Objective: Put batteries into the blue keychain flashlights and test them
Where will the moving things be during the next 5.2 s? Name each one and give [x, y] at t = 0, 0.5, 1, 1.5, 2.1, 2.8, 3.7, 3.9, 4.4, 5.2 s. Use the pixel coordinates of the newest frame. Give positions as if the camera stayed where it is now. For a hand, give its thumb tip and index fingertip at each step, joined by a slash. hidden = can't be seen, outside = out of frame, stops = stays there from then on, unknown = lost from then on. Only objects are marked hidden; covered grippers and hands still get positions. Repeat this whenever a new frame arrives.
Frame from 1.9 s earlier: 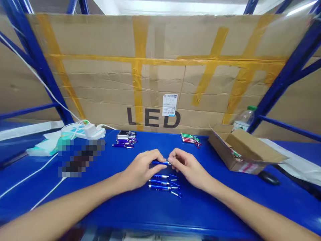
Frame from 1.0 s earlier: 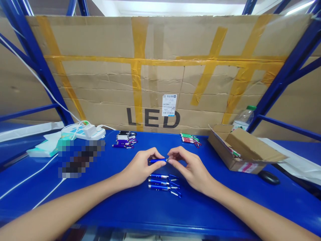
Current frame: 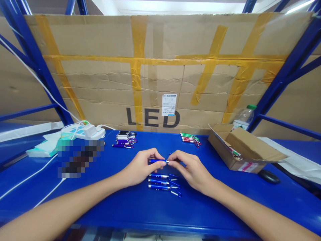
right hand: [169, 161]/[169, 165] [166, 167]/[170, 169] [167, 165]/[170, 165] [166, 167]/[170, 167] [170, 164]/[168, 164] [170, 163]/[168, 166] [171, 164]/[169, 168] [168, 161]/[170, 168] [167, 162]/[170, 164] [171, 163]/[171, 171]

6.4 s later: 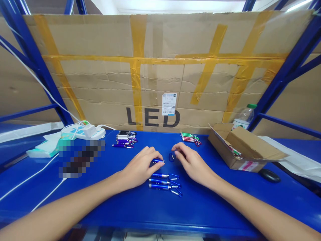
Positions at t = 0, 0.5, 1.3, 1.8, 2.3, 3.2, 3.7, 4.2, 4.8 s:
blue keychain flashlight: [157, 161] [158, 161] [159, 158] [161, 160] [161, 161] [162, 165] [160, 170] [158, 161] [162, 164]
blue keychain flashlight: [160, 175] [160, 175] [160, 175] [160, 175] [160, 175] [160, 175] [161, 174] [158, 164] hidden
blue keychain flashlight: [160, 181] [160, 181] [160, 181] [160, 181] [160, 181] [160, 181] [161, 178] [160, 167] hidden
blue keychain flashlight: [160, 187] [160, 187] [160, 187] [160, 187] [160, 187] [160, 187] [164, 182] [164, 170] [162, 176]
flashlight end cap with blue carabiner: [172, 157] [172, 161] [169, 156] [168, 159] [168, 159] [170, 164] hidden hidden hidden
left hand: [164, 163]/[162, 162] [163, 163]/[164, 162] [163, 160]/[165, 158] [165, 163]/[167, 163] [166, 163]/[166, 165] [163, 164]/[165, 165] [164, 186]/[166, 170] [163, 170]/[159, 159] [162, 167]/[166, 160]
right hand: [176, 151]/[173, 152] [175, 161]/[174, 164] [171, 158]/[173, 161] [170, 160]/[166, 160] [172, 161]/[166, 161] [173, 161]/[169, 163] [169, 162]/[174, 168] [168, 173]/[164, 168] [168, 175]/[168, 177]

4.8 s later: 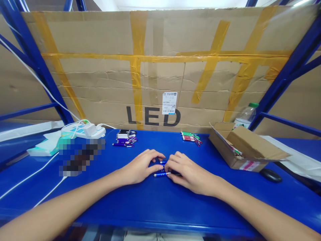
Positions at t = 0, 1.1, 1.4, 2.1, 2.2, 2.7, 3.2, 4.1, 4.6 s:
blue keychain flashlight: [161, 175] [168, 162] [171, 160] [169, 166] [172, 159] [174, 154] [175, 153] [172, 155] [172, 157]
left hand: [162, 166]/[166, 159] [144, 130]/[159, 138] [144, 130]/[160, 138] [145, 130]/[161, 139] [145, 131]/[161, 140] [145, 131]/[161, 139] stops
right hand: [168, 174]/[168, 176] [169, 165]/[168, 168] [172, 163]/[171, 165] [169, 169]/[168, 172] [172, 162]/[170, 164] [174, 157]/[172, 160] [173, 155]/[172, 157] [171, 158]/[168, 158] [172, 160]/[167, 156]

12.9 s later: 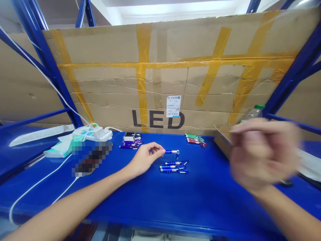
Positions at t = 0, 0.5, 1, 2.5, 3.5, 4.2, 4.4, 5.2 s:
blue keychain flashlight: [172, 163] [172, 163] [172, 163] [170, 164] [177, 152] [176, 161] [183, 153] [181, 156]
blue keychain flashlight: [169, 152] [171, 157] [178, 148] [172, 185] stops
left hand: [166, 151]/[164, 153] [169, 155]/[166, 156] [153, 132]/[160, 139] [152, 133]/[159, 141] [147, 130]/[162, 138] [147, 130]/[162, 138] [147, 130]/[162, 138] [146, 131]/[158, 133]

